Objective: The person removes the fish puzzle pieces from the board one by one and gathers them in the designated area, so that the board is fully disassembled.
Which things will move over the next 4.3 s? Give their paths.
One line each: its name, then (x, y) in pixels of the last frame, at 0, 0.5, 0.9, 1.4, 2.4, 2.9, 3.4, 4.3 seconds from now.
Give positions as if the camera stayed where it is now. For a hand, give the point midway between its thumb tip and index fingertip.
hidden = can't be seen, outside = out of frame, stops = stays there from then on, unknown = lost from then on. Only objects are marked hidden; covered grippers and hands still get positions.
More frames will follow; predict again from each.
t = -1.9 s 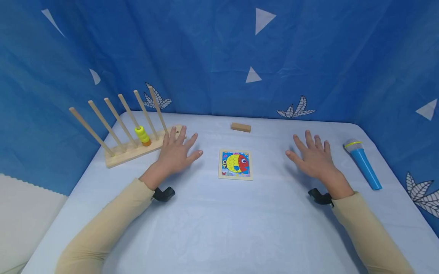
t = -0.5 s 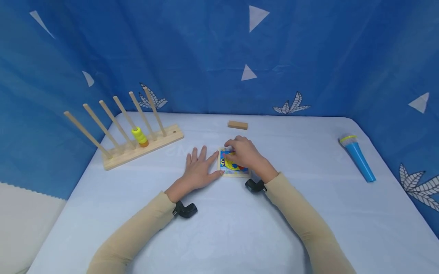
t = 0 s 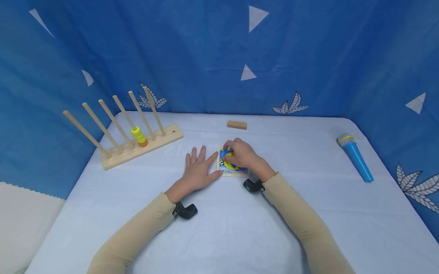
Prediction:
blue corner puzzle piece: (224, 153) (223, 153) (223, 153) (224, 153) (246, 142) (260, 145) (257, 146) (257, 147)
right hand: (222, 155) (223, 156) (222, 156) (223, 156) (244, 138) (260, 142) stops

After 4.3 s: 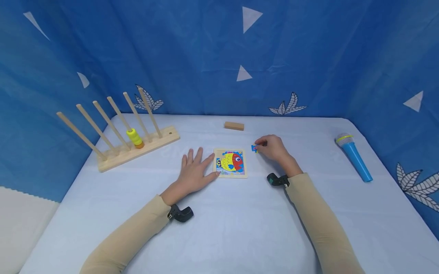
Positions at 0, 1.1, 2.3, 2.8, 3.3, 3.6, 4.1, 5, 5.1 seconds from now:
right hand: (256, 145) (247, 136) (227, 155) stops

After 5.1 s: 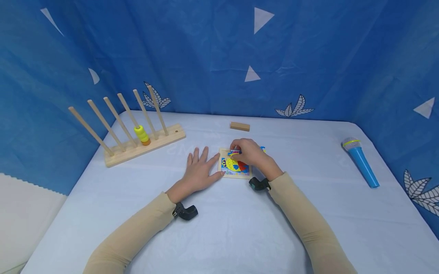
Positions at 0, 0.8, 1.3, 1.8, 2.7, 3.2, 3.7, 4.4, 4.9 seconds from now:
yellow and blue puzzle piece: (235, 153) (235, 153) (236, 152) (260, 143) (270, 148) (269, 149) (268, 150) (268, 150) (274, 150)
right hand: (230, 156) (234, 156) (233, 155) (259, 141) (273, 147) stops

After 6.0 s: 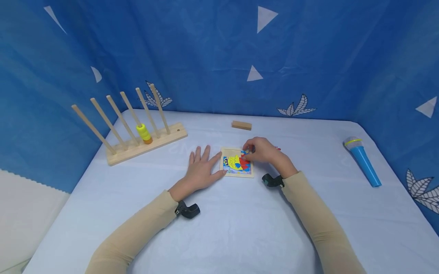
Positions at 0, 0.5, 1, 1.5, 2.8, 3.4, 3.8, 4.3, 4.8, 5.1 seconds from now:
blue and red corner puzzle piece: (244, 154) (245, 153) (246, 152) (246, 152) (248, 150) (282, 140) (286, 148) stops
right hand: (243, 156) (243, 156) (243, 156) (242, 155) (245, 153) (280, 142) (285, 147) stops

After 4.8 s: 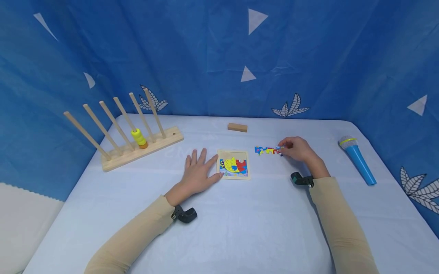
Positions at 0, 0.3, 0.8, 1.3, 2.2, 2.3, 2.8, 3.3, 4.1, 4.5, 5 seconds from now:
right hand: (281, 149) (281, 149) (281, 149) (281, 148) (226, 154) (224, 155) (222, 162) stops

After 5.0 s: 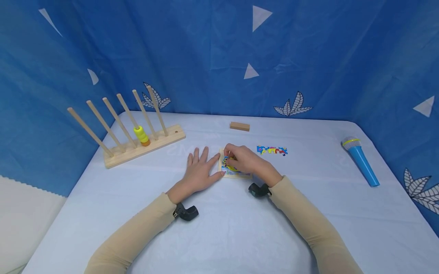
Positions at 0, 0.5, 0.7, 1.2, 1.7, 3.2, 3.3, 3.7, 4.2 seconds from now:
fish tail puzzle piece: (226, 160) (227, 159) (229, 157) (260, 148) (261, 157) stops
right hand: (225, 161) (225, 160) (229, 157) (260, 148) (263, 156) stops

